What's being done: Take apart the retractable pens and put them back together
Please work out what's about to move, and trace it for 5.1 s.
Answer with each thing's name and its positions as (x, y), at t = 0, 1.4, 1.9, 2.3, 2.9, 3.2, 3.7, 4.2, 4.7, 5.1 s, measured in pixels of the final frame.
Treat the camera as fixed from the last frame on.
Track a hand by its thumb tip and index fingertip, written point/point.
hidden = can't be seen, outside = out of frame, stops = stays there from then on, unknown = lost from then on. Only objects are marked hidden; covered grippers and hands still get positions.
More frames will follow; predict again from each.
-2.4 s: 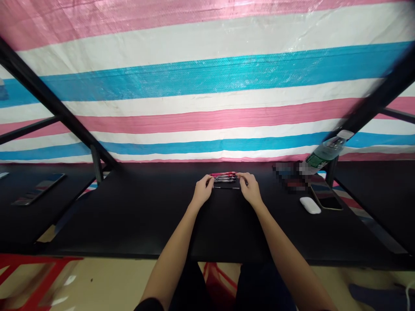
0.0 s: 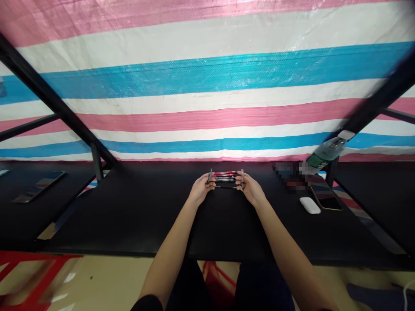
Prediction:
black ink refill: (227, 187) (227, 187) (225, 190) (230, 174) (227, 176) (226, 176) (224, 177) (222, 178) (215, 166) (218, 168)
left hand: (211, 177)/(214, 174) (209, 172)/(213, 179) (208, 170)/(210, 180) (212, 173)/(212, 178) (217, 178)/(214, 176) (215, 177)/(213, 176) (217, 179)/(215, 177) (219, 178)/(218, 183) (203, 168)/(207, 180) (208, 170)/(210, 179)
right hand: (240, 175)/(238, 173) (233, 184)/(231, 183) (228, 189)/(227, 191) (234, 177)/(234, 180) (232, 178)/(232, 181) (233, 178)/(233, 181) (236, 177)/(235, 178) (229, 182)/(226, 177) (242, 183)/(245, 181) (241, 177)/(242, 180)

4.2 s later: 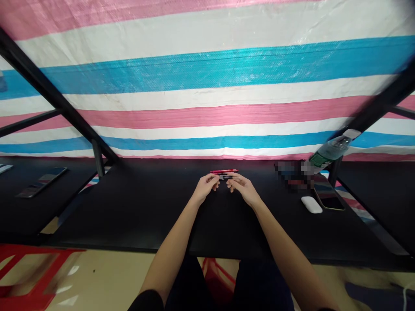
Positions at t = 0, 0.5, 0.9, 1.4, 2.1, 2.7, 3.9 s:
grey pen front section with grip: (215, 175) (209, 169) (211, 170) (214, 172) (213, 169) (216, 172) (218, 177)
grey pen rear barrel with clicker: hidden (241, 180) (243, 173) (238, 170) (239, 168) (237, 173) (234, 182)
black ink refill: (223, 176) (216, 164) (219, 166) (222, 169) (222, 168) (224, 172) (226, 179)
left hand: (220, 176)/(219, 181) (204, 166)/(208, 177) (209, 168)/(211, 177) (212, 172)/(210, 173) (206, 168)/(209, 168) (211, 169)/(215, 174) (215, 172)/(214, 175)
right hand: (231, 180)/(227, 175) (243, 181)/(246, 180) (243, 175)/(243, 178) (245, 173)/(245, 171) (249, 169)/(245, 168) (246, 171)/(243, 171) (242, 171)/(243, 182)

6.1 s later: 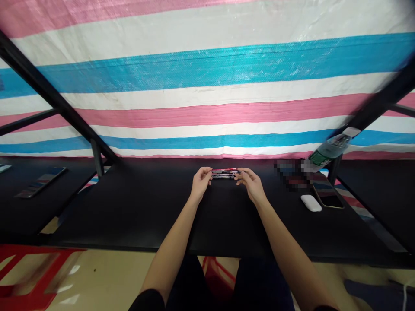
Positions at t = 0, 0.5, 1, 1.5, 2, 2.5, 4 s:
grey pen front section with grip: (217, 173) (217, 173) (218, 173) (218, 174) (222, 175) (241, 182) (226, 186)
grey pen rear barrel with clicker: (233, 173) (233, 173) (233, 173) (233, 173) (239, 172) (257, 173) (240, 180)
left hand: (213, 171)/(212, 170) (212, 171)/(212, 171) (214, 172)/(213, 178) (214, 171)/(214, 178) (219, 175)/(217, 181) (220, 177)/(221, 182) (231, 189)/(232, 187)
right hand: (241, 171)/(239, 170) (241, 171)/(238, 171) (241, 171)/(238, 170) (241, 172)/(238, 171) (241, 172)/(236, 172) (262, 165)/(257, 176) (241, 170)/(230, 179)

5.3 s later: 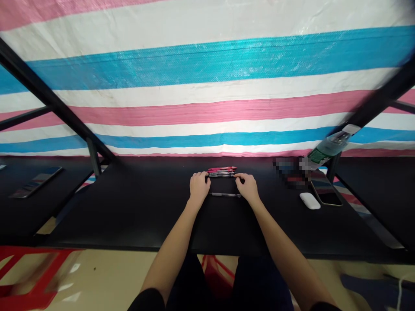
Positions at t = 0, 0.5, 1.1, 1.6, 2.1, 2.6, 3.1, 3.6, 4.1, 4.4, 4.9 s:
left hand: (207, 179)/(209, 177) (210, 172)/(211, 172) (215, 173)/(215, 173) (216, 173)/(216, 173) (214, 171)/(214, 179) (216, 173)/(216, 170) (217, 173)/(217, 171) (217, 173)/(217, 176) (216, 170)/(215, 177) (213, 170)/(211, 170) (214, 173)/(212, 175)
right hand: (237, 179)/(233, 178) (239, 172)/(240, 171) (239, 170)/(241, 177) (238, 171)/(236, 175) (237, 172)/(234, 173) (239, 171)/(235, 173) (239, 170)/(235, 173) (239, 171)/(236, 172) (239, 172)/(235, 171) (244, 170)/(242, 169) (246, 169)/(244, 170)

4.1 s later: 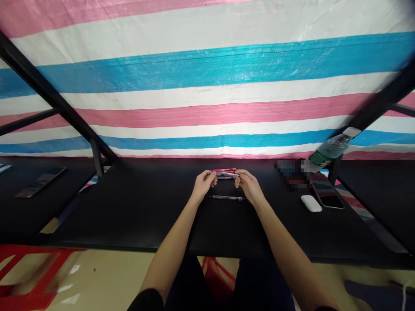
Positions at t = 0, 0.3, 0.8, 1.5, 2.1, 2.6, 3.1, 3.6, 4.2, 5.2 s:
grey pen front section with grip: (219, 175) (214, 172) (211, 173) (210, 175) (210, 174) stops
grey pen rear barrel with clicker: (234, 175) (237, 172) (239, 173) (237, 177) (236, 176) (237, 174) (240, 169) (239, 168) (241, 170) (247, 181)
black ink refill: hidden hidden (224, 175) (226, 182) stops
left hand: (217, 172)/(216, 179) (214, 171)/(212, 171) (215, 175)/(213, 176) (212, 175)/(210, 180) (209, 170)/(208, 178) (211, 172)/(211, 172) (211, 173)/(209, 171) (212, 173)/(210, 169) (214, 174)/(213, 171) (212, 174)/(211, 173)
right hand: (240, 174)/(236, 173) (245, 171)/(243, 170) (246, 170)/(245, 172) (243, 173)/(241, 174) (242, 173)/(241, 174) (244, 172)/(242, 172) (244, 172)/(240, 169) (242, 173)/(240, 167) (242, 175)/(243, 171) (265, 297)/(259, 306)

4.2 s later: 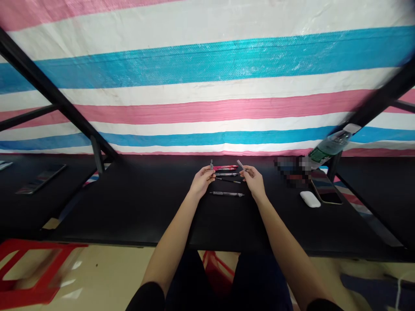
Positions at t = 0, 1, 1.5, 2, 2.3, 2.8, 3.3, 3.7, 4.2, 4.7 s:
grey pen rear barrel with clicker: (241, 167) (248, 175) stops
black ink refill: (228, 181) (228, 181) (228, 181) (228, 181) (228, 181) (227, 180) (225, 181) (231, 168) stops
right hand: (243, 171)/(243, 168) (264, 289)/(258, 297) unknown

